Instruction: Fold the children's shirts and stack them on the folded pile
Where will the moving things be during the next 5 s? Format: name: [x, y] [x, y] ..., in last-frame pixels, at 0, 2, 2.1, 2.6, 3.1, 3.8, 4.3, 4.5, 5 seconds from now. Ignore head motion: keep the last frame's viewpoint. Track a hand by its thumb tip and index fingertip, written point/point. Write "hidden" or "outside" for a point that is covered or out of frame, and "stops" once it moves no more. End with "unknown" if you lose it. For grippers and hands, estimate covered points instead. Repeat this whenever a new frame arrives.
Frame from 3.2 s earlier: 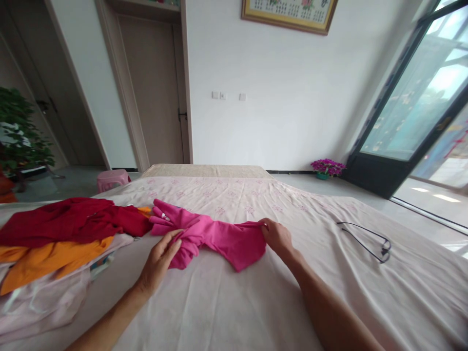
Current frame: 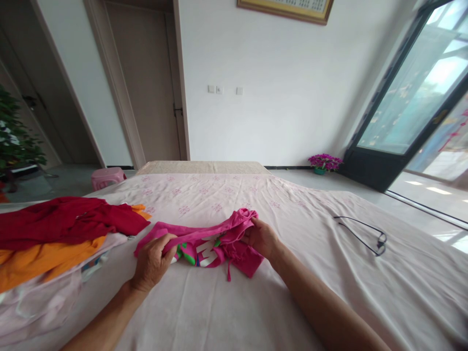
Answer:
pink children's T-shirt: [208, 244] [203, 221] [201, 229] [225, 155] [220, 215] [221, 231] [220, 236] stops
left hand: [174, 243]/[176, 239] [131, 190]/[131, 185] [138, 189]/[137, 186] [142, 151]/[142, 147] [163, 235]/[171, 233] unknown
right hand: [249, 219]/[246, 221] [296, 166]/[291, 169] [282, 168]/[279, 172] [292, 141]/[288, 142] [282, 220]/[277, 220] [293, 241]/[290, 227] [268, 212]/[261, 210] [235, 212]/[232, 204] [238, 201]/[242, 193]

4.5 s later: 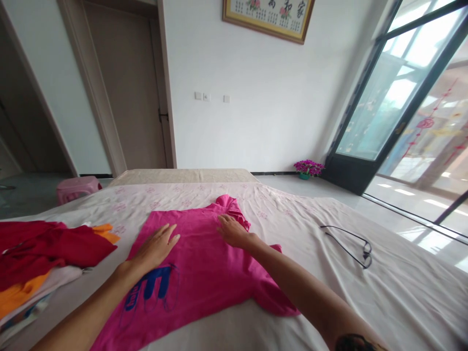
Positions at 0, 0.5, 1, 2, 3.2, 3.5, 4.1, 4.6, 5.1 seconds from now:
left hand: [177, 236]/[174, 226] [171, 241]/[167, 227] [172, 240]/[167, 226] [177, 218]/[176, 212] [185, 230]/[181, 220] [181, 255]/[176, 238] [148, 291]/[151, 263] [146, 291]/[148, 266] [145, 290]/[147, 270]
right hand: [218, 229]/[216, 218] [222, 214]/[227, 205] [227, 211]/[236, 203] [231, 218]/[234, 211] [195, 252]/[202, 232] [226, 250]/[232, 233] [276, 254]/[276, 242] [292, 311]/[286, 278] [300, 290]/[299, 289]

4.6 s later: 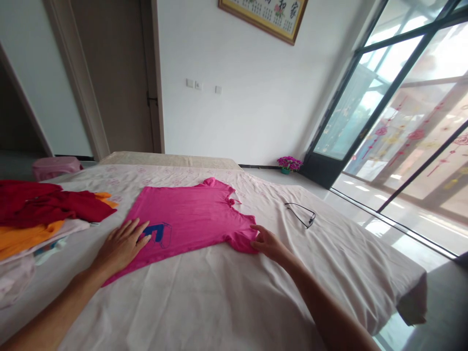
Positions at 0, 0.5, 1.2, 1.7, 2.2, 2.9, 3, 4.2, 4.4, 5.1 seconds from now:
left hand: [146, 238]/[146, 223] [147, 235]/[146, 225] [232, 242]/[235, 244] [236, 237]/[230, 222] [220, 224]/[225, 221] [223, 249]/[236, 246] [225, 249]/[238, 242] [254, 260]/[255, 246] [254, 273]/[258, 258] [251, 267]/[259, 268]
right hand: [251, 244]/[251, 229] [259, 236]/[260, 237] [250, 220]/[250, 216] [249, 217]/[249, 215] [250, 217]/[250, 214] [253, 215]/[254, 210] [255, 214]/[256, 210] [251, 218]/[253, 213] [253, 218]/[252, 216] [242, 221]/[244, 210]

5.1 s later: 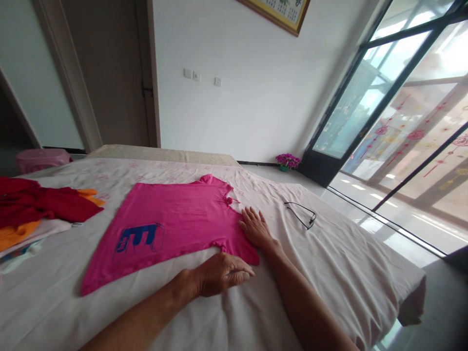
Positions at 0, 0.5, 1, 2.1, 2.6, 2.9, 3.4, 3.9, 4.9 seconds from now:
left hand: [251, 278]/[259, 277] [155, 248]/[164, 227] [95, 276]/[114, 277] [178, 234]/[178, 220] [153, 256]/[152, 232] [153, 257]/[152, 232] [167, 203]/[163, 196] [155, 203]/[150, 193] [127, 208]/[125, 206]
right hand: [241, 221]/[243, 210] [220, 240]/[216, 221] [219, 243]/[214, 245] [183, 235]/[183, 215] [181, 231]/[181, 215] [174, 222]/[174, 207] [171, 215]/[172, 202] [211, 190]/[215, 184] [202, 194]/[205, 188]

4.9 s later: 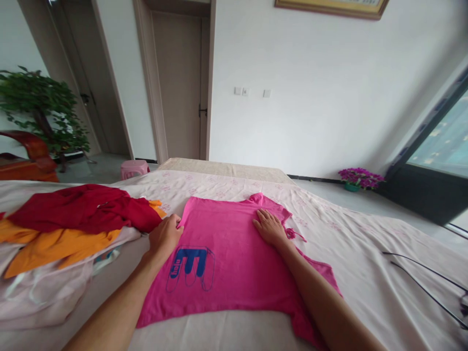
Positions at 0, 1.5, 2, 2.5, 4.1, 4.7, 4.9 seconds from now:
right hand: [254, 220]/[257, 211] [255, 221]/[256, 213] [286, 225]/[291, 233] [288, 226]/[289, 228] [164, 308]/[164, 291] [190, 302]/[183, 266] [186, 332]/[175, 284]

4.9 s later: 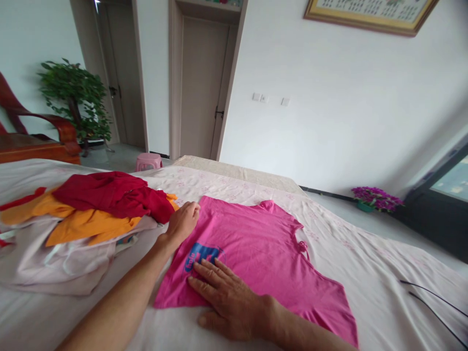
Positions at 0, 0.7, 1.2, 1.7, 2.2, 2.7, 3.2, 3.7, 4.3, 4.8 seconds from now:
left hand: [196, 213]/[199, 212] [195, 218]/[205, 211] [200, 235]/[205, 222] [178, 256]/[182, 242] [164, 259]/[172, 250] [217, 234]/[215, 220] [225, 221]/[221, 211] [215, 214]/[212, 206] unknown
right hand: [202, 325]/[192, 277] [201, 332]/[191, 284] [202, 340]/[187, 298] [201, 347]/[188, 303] [201, 349]/[187, 310] outside/[185, 316] [245, 246]/[245, 229] [280, 240]/[282, 228] [325, 281]/[327, 263] outside/[368, 350]

